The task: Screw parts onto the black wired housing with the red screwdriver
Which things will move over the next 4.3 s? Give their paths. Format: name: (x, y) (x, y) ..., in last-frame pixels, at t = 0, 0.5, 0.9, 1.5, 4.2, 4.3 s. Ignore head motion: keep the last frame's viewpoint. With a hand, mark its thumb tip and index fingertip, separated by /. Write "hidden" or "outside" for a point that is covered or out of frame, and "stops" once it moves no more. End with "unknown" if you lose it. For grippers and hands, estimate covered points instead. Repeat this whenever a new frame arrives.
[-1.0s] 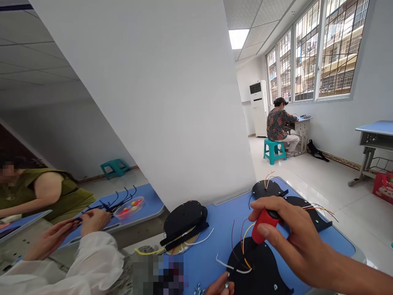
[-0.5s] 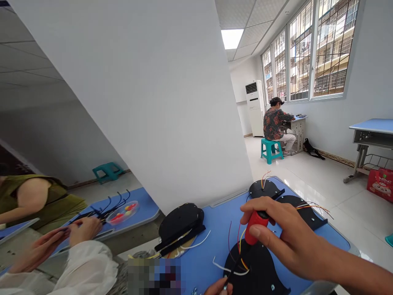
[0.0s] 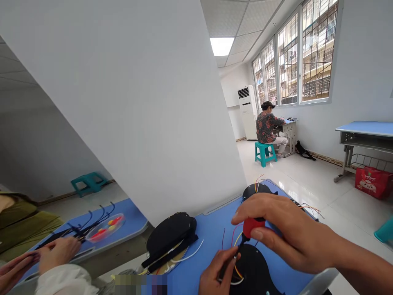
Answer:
red screwdriver: (250, 229) (227, 226) (240, 214) (247, 210) hidden (206, 227)
left hand: (236, 256)/(237, 250) (230, 251)/(238, 246) (235, 255)/(240, 250) (228, 245)/(228, 243) unknown
right hand: (251, 228)/(231, 225) (221, 230)/(214, 222) (234, 209)/(226, 204) (243, 203)/(235, 197) (196, 232)/(203, 219) (199, 233)/(199, 219)

